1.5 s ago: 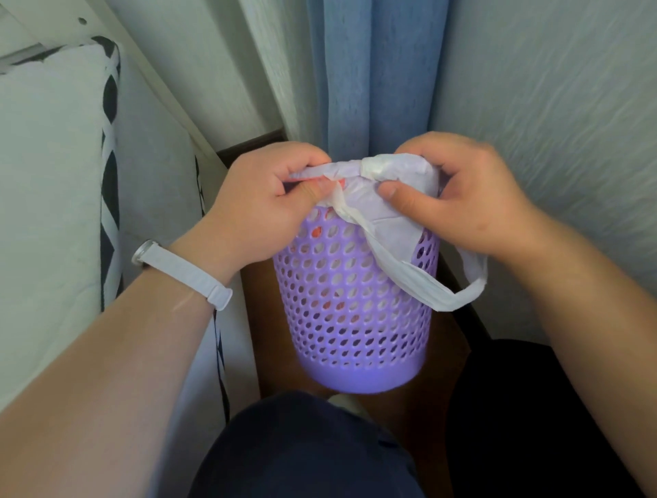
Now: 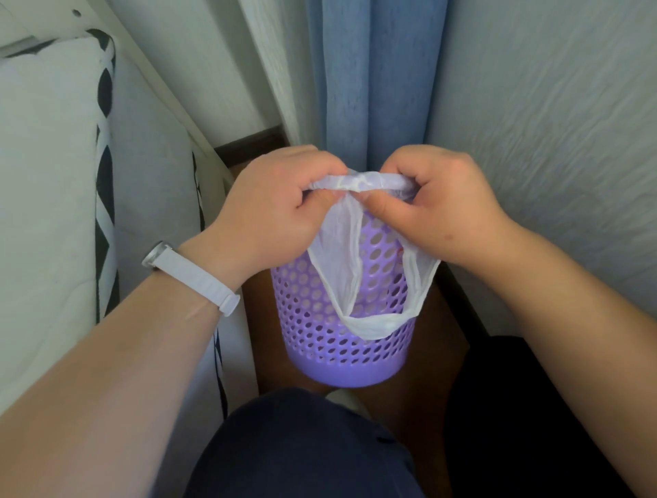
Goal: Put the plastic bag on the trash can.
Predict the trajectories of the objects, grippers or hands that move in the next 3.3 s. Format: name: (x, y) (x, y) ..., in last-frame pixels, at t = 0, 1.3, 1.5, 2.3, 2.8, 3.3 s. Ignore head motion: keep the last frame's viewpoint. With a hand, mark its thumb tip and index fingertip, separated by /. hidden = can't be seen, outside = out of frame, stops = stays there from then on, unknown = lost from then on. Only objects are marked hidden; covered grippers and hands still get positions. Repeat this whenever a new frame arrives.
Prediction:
purple perforated trash can: (347, 282) (343, 251) (333, 231) (353, 215) (336, 230) (332, 227)
white plastic bag with red print: (354, 224) (349, 194) (340, 181) (352, 204) (336, 224) (331, 223)
left hand: (339, 178)/(341, 181) (306, 174)/(308, 180) (313, 188)/(318, 188) (310, 214)/(268, 183) (288, 250)/(273, 232) (287, 224)/(272, 206)
right hand: (362, 185)/(390, 194) (403, 163)/(409, 148) (416, 157)/(406, 173) (416, 200)/(423, 207) (384, 220)/(396, 201) (386, 217)/(395, 196)

